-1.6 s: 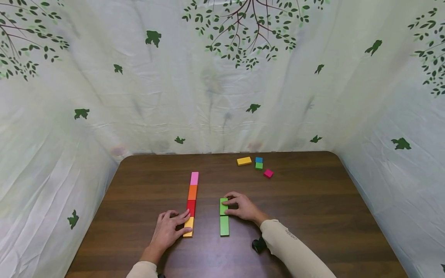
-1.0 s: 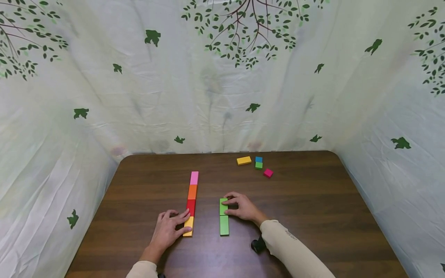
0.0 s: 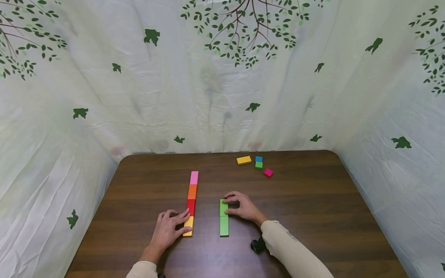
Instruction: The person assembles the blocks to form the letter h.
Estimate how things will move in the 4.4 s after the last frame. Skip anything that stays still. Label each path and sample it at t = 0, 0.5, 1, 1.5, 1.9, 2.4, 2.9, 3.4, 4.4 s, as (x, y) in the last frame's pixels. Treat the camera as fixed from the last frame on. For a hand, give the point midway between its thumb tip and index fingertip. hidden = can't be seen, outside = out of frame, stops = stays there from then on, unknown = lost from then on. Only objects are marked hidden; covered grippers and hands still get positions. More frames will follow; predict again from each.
long yellow block: (243, 160) (243, 160) (243, 160) (241, 160) (239, 167) (234, 175) (226, 179) (217, 184) (205, 188)
right hand: (217, 207) (227, 189) (235, 166) (233, 165) (231, 170) (227, 178) (220, 183) (211, 186) (200, 191)

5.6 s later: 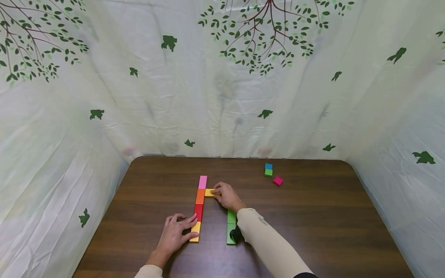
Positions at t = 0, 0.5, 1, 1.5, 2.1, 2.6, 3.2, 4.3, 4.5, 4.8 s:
small green square block: (268, 172) (268, 172) (268, 172) (268, 172) (268, 172) (268, 173) (268, 173) (246, 187) (243, 188) (237, 189)
right hand: (206, 194) (206, 194) (206, 195) (206, 195) (214, 188) (252, 172) (259, 177) (240, 190) (236, 191) (231, 193)

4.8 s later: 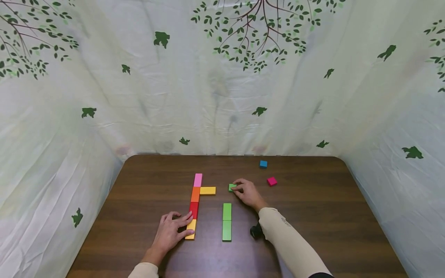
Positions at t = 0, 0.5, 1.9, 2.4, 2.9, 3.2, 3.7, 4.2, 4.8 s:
small green square block: (232, 187) (225, 189) (219, 190) stops
small magenta square block: (272, 181) (272, 181) (272, 181) (272, 181) (272, 181) (272, 181) (271, 183) (268, 186) (258, 187)
right hand: (226, 190) (219, 192) (213, 192) (213, 192) (244, 178) (259, 179) (262, 182) (261, 184) (251, 187)

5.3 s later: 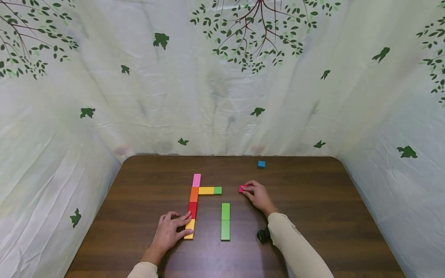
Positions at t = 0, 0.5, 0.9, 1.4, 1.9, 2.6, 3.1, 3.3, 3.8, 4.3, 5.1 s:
small magenta square block: (243, 188) (232, 190) (227, 191) stops
small blue square block: (261, 164) (261, 164) (261, 164) (261, 164) (261, 164) (261, 164) (261, 164) (261, 164) (261, 163) (259, 173) (249, 190)
right hand: (236, 191) (226, 192) (221, 192) (220, 192) (219, 192) (219, 192) (248, 176) (254, 170) (252, 167) (251, 176) (242, 193)

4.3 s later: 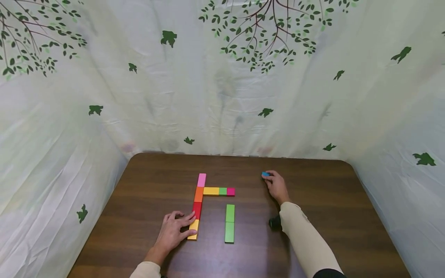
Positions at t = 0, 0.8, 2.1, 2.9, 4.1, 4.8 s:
small blue square block: (266, 175) (255, 192) (238, 200) (233, 201) stops
right hand: (257, 178) (248, 195) (232, 202) (228, 201) (222, 215) (221, 223)

